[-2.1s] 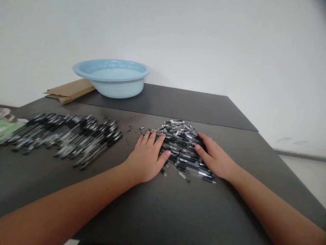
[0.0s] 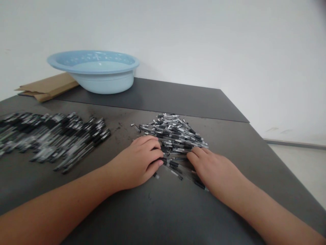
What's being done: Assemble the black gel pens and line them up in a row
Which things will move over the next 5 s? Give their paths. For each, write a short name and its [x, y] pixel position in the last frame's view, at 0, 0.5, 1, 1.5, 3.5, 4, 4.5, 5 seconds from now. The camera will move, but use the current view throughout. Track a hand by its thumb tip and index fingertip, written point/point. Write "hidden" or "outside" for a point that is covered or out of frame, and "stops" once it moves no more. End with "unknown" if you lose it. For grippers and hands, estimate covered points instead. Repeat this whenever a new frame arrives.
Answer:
black gel pen with clear barrel: hidden hidden hidden [198, 162] [207, 161] [208, 162] [202, 161] [175, 165]
right hand: [198, 165]/[191, 164] [198, 165]/[192, 168] [198, 166]/[190, 166] [195, 168]/[192, 167] [195, 165]/[201, 162] [195, 166]/[200, 164] [192, 169]/[195, 157] [195, 198]/[201, 144]

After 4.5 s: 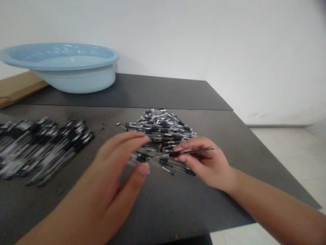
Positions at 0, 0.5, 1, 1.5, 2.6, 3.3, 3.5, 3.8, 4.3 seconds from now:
black gel pen with clear barrel: [190, 152] [163, 160] [158, 175] [158, 174] [154, 161] [157, 153] [158, 155] [159, 154] [162, 158]
small silver pen tip: hidden hidden hidden hidden [164, 129] [174, 150] [174, 149] [174, 150] [169, 157]
left hand: [143, 178]/[147, 155] [156, 165]/[162, 166] [156, 178]/[152, 181] [157, 179]/[152, 180] [154, 167]/[156, 166] [156, 158]/[160, 159] [157, 158]/[161, 160] [157, 158]/[161, 160] [161, 162]/[165, 161]
right hand: [181, 161]/[182, 148] [184, 188]/[186, 135] [170, 129]/[165, 127] [157, 125]/[154, 129] [163, 131]/[160, 125] [179, 155]/[177, 152] [178, 154]/[176, 150] [179, 154]/[177, 150] [174, 161]/[170, 160]

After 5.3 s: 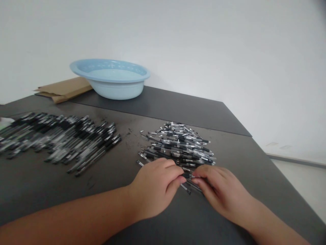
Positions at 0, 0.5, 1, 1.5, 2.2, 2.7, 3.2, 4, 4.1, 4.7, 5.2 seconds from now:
black gel pen with clear barrel: [185, 176] [184, 178] [181, 182] [181, 182] [182, 163] [187, 164] [186, 167] [186, 166] [185, 166] [185, 168] [184, 169]
small silver pen tip: [193, 176] [198, 178] [201, 184] [200, 184] [197, 165] [197, 167] [193, 168] [196, 167] [196, 168] [192, 169] hidden
left hand: [183, 177]/[181, 179] [184, 180]/[183, 180] [187, 187]/[184, 186] [187, 187]/[182, 186] [179, 165]/[178, 165] [178, 168]/[178, 169] [180, 171]/[180, 171] [179, 170]/[178, 170] [179, 169]/[179, 170] [180, 172]/[180, 172] [179, 173]/[179, 173]
right hand: [196, 181]/[193, 180] [182, 142]/[178, 139] [172, 140]/[172, 141] [177, 135]/[175, 128] [202, 164]/[194, 155] [202, 167]/[196, 163] [198, 170]/[191, 165] [202, 169]/[196, 162] [203, 169]/[197, 162] [197, 173]/[192, 168] [192, 175]/[188, 171]

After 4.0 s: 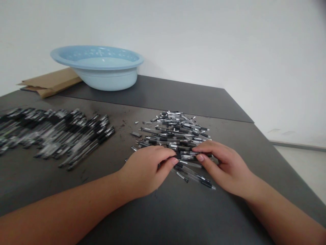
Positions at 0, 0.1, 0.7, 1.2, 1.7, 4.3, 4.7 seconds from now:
black gel pen with clear barrel: [179, 157] [179, 157] [179, 159] [178, 160] [172, 154] [96, 176] hidden
left hand: [175, 160]/[175, 161] [175, 160]/[175, 161] [176, 163]/[176, 162] [175, 164]/[175, 163] [165, 155]/[169, 151] unknown
right hand: [199, 159]/[192, 152] [200, 158]/[193, 152] [193, 163]/[188, 158] [188, 165]/[184, 162] [187, 167]/[186, 142] [186, 170]/[182, 143] [201, 140]/[200, 125]

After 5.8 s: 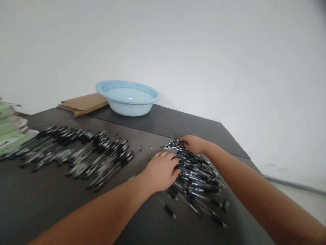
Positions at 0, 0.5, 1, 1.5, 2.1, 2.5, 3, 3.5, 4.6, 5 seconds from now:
left hand: [180, 171]/[181, 161] [180, 170]/[180, 162] [181, 170]/[180, 161] [181, 170]/[180, 162] [180, 170]/[180, 161] [180, 170]/[180, 161] [179, 161]/[178, 153] [174, 159]/[173, 160] [173, 155]/[171, 158] [176, 167]/[173, 172]
right hand: [180, 146]/[178, 142] [182, 151]/[180, 146] [186, 149]/[182, 147] [186, 155]/[184, 150] [187, 158]/[186, 153] [187, 152]/[187, 150] [191, 160]/[192, 160] [199, 168]/[199, 166] [200, 172]/[198, 173] [199, 174]/[197, 175]

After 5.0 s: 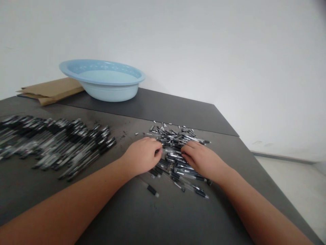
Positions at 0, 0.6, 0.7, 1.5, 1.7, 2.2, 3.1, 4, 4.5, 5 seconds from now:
black gel pen with clear barrel: hidden hidden hidden [172, 145] [172, 142] [164, 156] [165, 160] [166, 161] [175, 161] [180, 166]
left hand: [161, 150]/[157, 155] [158, 149]/[158, 151] [159, 149]/[158, 151] [161, 142]/[161, 146] [161, 137]/[162, 137] [156, 136]/[158, 138] [158, 140]/[159, 142] [158, 140]/[160, 141] [172, 150]/[170, 169] [176, 172]/[176, 177]
right hand: [184, 155]/[183, 156] [186, 157]/[185, 159] [186, 157]/[185, 160] [187, 153]/[184, 153] [189, 151]/[185, 150] [188, 187]/[179, 184] [184, 187]/[177, 186] [184, 187]/[177, 190] [186, 175]/[180, 170] [191, 176]/[193, 159]

